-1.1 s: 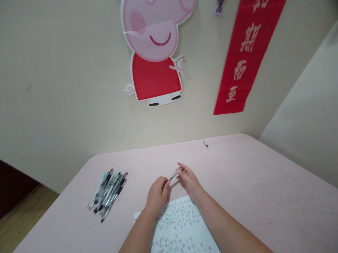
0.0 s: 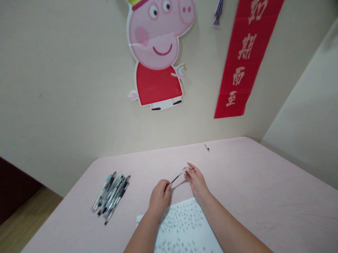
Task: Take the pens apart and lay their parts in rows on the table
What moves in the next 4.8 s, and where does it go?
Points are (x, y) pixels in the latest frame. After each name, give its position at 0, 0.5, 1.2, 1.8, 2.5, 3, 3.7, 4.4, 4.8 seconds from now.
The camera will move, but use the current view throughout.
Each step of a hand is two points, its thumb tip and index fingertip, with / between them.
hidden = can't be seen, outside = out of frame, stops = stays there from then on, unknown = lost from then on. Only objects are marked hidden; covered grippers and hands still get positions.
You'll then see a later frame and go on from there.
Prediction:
clear gel pen: (174, 180) (171, 182) (170, 181) (171, 180) (166, 180) (168, 180) (169, 185) stops
thin ink refill: (176, 178) (176, 177) (174, 175) (174, 176) (170, 173) (174, 173) (180, 176) (187, 172) (186, 173)
left hand: (170, 184)/(171, 187) (170, 185)/(171, 187) (168, 183)/(170, 186) (169, 183)/(170, 186) (166, 182)/(167, 181) (168, 183)/(170, 182) (169, 187)/(171, 182) (168, 187)/(169, 181) (168, 186)/(168, 181)
right hand: (187, 168)/(188, 164) (192, 165)/(193, 162) (185, 172)/(181, 166) (182, 175)/(177, 170) (180, 180)/(174, 178) (178, 180)/(172, 172) (182, 178)/(176, 173) (191, 176)/(184, 171) (188, 175)/(181, 170)

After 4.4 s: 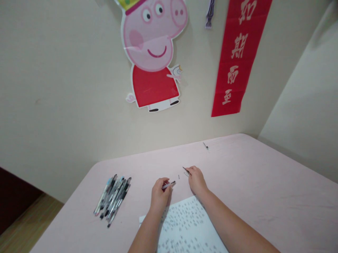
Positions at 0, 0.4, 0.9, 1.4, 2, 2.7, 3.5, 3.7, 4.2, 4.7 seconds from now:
clear gel pen: (168, 185) (168, 185) (168, 184) (167, 183) (169, 184) (173, 182) stops
thin ink refill: (187, 171) (186, 172) (184, 175) (186, 173) (183, 174) (177, 177) stops
left hand: (169, 186)/(169, 180) (169, 185)/(168, 180) (168, 184)/(169, 177) (169, 183)/(167, 177) (171, 185)/(168, 174) (168, 187)/(170, 176) (168, 188)/(171, 178) (168, 188)/(173, 178) (170, 189)/(176, 182) (172, 188)/(178, 185)
right hand: (191, 174)/(184, 170) (188, 174)/(181, 170) (184, 177)/(179, 170) (186, 176)/(182, 169) (185, 177)/(178, 171) (180, 179)/(172, 175) (183, 181)/(173, 173) (182, 180)/(173, 174) (180, 181)/(175, 181) (180, 180)/(176, 179)

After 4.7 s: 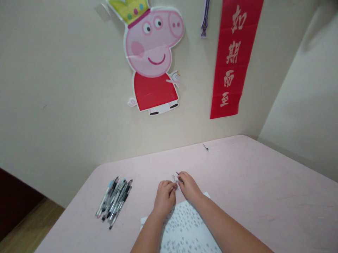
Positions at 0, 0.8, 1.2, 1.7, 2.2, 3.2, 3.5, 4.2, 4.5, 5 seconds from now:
clear gel pen: (175, 181) hidden hidden hidden hidden (199, 150) stops
thin ink refill: (180, 176) hidden hidden hidden hidden (199, 148) stops
left hand: (173, 189)/(179, 186) (166, 185)/(168, 180) (166, 184)/(168, 179) (167, 184)/(169, 180) (167, 184)/(169, 180) (167, 186)/(170, 182) (167, 188)/(171, 185) (162, 187)/(165, 184) (149, 187)/(152, 184) (126, 192)/(125, 189)
right hand: (181, 181)/(176, 180) (175, 185)/(168, 178) (182, 176)/(174, 169) (197, 157)/(192, 152) (198, 151)/(193, 147) (174, 193)/(174, 194) (175, 197)/(176, 198) (173, 196)/(176, 199) (176, 191)/(178, 193) (172, 201)/(170, 205)

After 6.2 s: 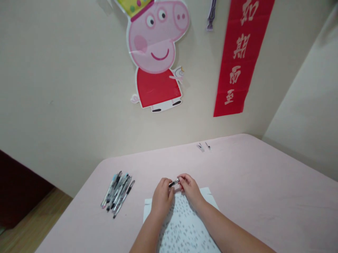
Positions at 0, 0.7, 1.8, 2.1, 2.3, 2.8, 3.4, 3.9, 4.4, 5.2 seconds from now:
clear pen with black grip: (173, 183) (172, 183) (169, 188) stops
left hand: (171, 188)/(174, 184) (172, 186)/(175, 183) (172, 187)/(175, 185) (172, 187)/(175, 183) (171, 186)/(175, 184) (169, 184)/(171, 184) (170, 188)/(170, 187) (172, 191)/(174, 191) (172, 188)/(175, 188) (173, 188)/(176, 188)
right hand: (179, 177)/(178, 178) (176, 179)/(175, 180) (174, 181)/(175, 184) (175, 181)/(175, 183) (174, 181)/(175, 183) (182, 175)/(181, 176) (184, 180)/(179, 175) (177, 183)/(173, 175) (177, 185)/(174, 173) (177, 183)/(173, 178)

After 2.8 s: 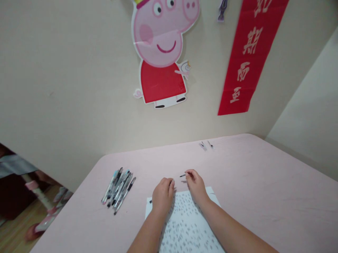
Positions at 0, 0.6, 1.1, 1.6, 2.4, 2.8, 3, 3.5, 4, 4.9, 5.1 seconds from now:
black ink refill: hidden hidden hidden hidden hidden hidden hidden (175, 181) (178, 180) (188, 170) (190, 169)
left hand: (172, 182)/(174, 182) (172, 186)/(172, 185) (174, 189)/(177, 190) (175, 186)/(178, 187) (176, 186)/(179, 186) (176, 185)/(179, 186) (175, 185)/(178, 185) (172, 184)/(176, 183) (173, 185)/(177, 182) (167, 185)/(173, 181) (171, 187)/(176, 183)
right hand: (186, 173)/(184, 174) (187, 179)/(182, 173) (180, 181)/(175, 173) (179, 184)/(176, 171) (180, 181)/(175, 176) (180, 182)/(177, 171) (181, 181)/(178, 170) (184, 183)/(178, 173) (181, 182)/(178, 171) unknown

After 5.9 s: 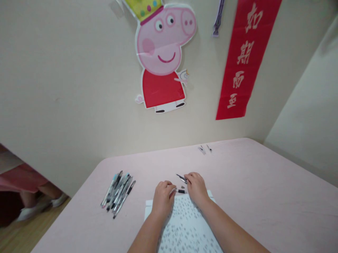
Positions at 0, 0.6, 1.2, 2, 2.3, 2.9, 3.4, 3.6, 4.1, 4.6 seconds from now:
clear pen with black grip: (178, 190) (180, 188) (172, 183) (189, 152) (192, 148) stops
clear pen cap with black clip: (183, 180) (183, 180) (183, 180) (183, 180) (183, 180) (183, 180) (183, 180) (192, 157) (189, 151) (192, 151)
black ink refill: (183, 178) (178, 183) hidden hidden hidden hidden hidden hidden hidden hidden
left hand: (174, 191)/(178, 188) (173, 188)/(178, 184) (171, 186)/(175, 182) stops
right hand: (189, 181)/(183, 178) (179, 189)/(174, 181) (178, 187)/(170, 181) (193, 157)/(189, 151) (195, 153)/(192, 148) (192, 152)/(190, 147) (201, 154)/(196, 150) (195, 156)/(194, 156) (194, 154)/(192, 154) (199, 150)/(197, 151)

